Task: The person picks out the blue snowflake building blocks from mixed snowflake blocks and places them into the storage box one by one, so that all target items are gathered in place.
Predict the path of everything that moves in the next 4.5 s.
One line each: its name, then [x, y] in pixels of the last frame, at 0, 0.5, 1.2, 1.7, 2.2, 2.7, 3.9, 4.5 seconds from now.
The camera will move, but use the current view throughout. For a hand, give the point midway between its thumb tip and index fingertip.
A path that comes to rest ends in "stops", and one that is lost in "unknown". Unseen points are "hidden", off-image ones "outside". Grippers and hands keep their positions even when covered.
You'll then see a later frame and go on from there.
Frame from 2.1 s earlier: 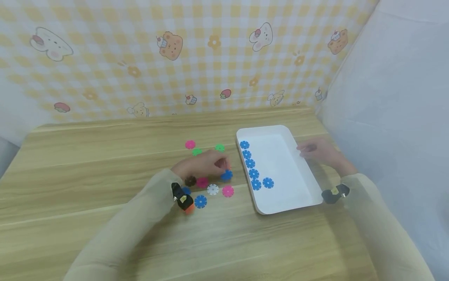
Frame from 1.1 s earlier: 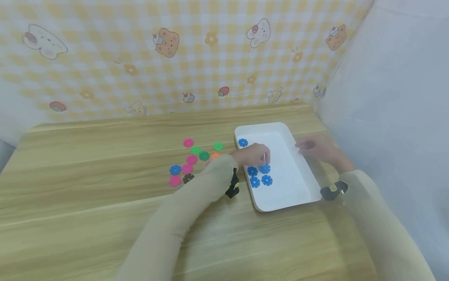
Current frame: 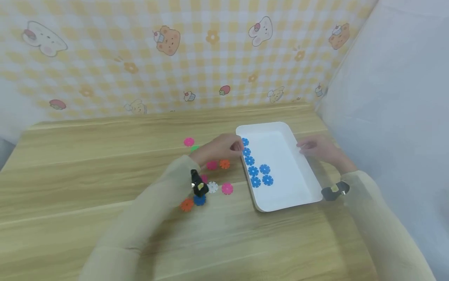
blue snowflake block: [176, 170] [176, 170] [175, 169] [176, 169] [177, 169] [189, 162] [262, 154] [262, 158]
left hand: [239, 153] [200, 160] [171, 168] [170, 169] [171, 167] [185, 158] [261, 150] [260, 152]

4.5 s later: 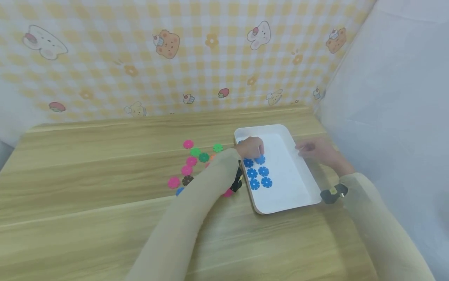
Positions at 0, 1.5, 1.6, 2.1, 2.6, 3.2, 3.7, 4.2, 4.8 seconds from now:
blue snowflake block: [180, 190] [180, 190] [180, 190] [182, 193] [180, 195] [181, 196] [206, 177] [252, 145] [259, 146]
left hand: [259, 154] [191, 175] [188, 179] [178, 194] [175, 197] [176, 196] [204, 174] [248, 141] [257, 142]

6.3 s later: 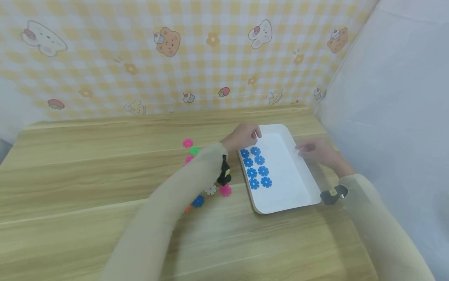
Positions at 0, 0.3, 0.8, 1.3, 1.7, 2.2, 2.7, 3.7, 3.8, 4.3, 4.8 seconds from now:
blue snowflake block: [198, 201] [198, 201] [198, 201] [198, 201] [198, 201] [199, 201] [205, 200] [255, 137] [257, 135] [253, 140] [254, 141]
left hand: [256, 139] [238, 143] [201, 179] [195, 202] [195, 204] [196, 204] [202, 199] [253, 133] [254, 132] [252, 134] [251, 136]

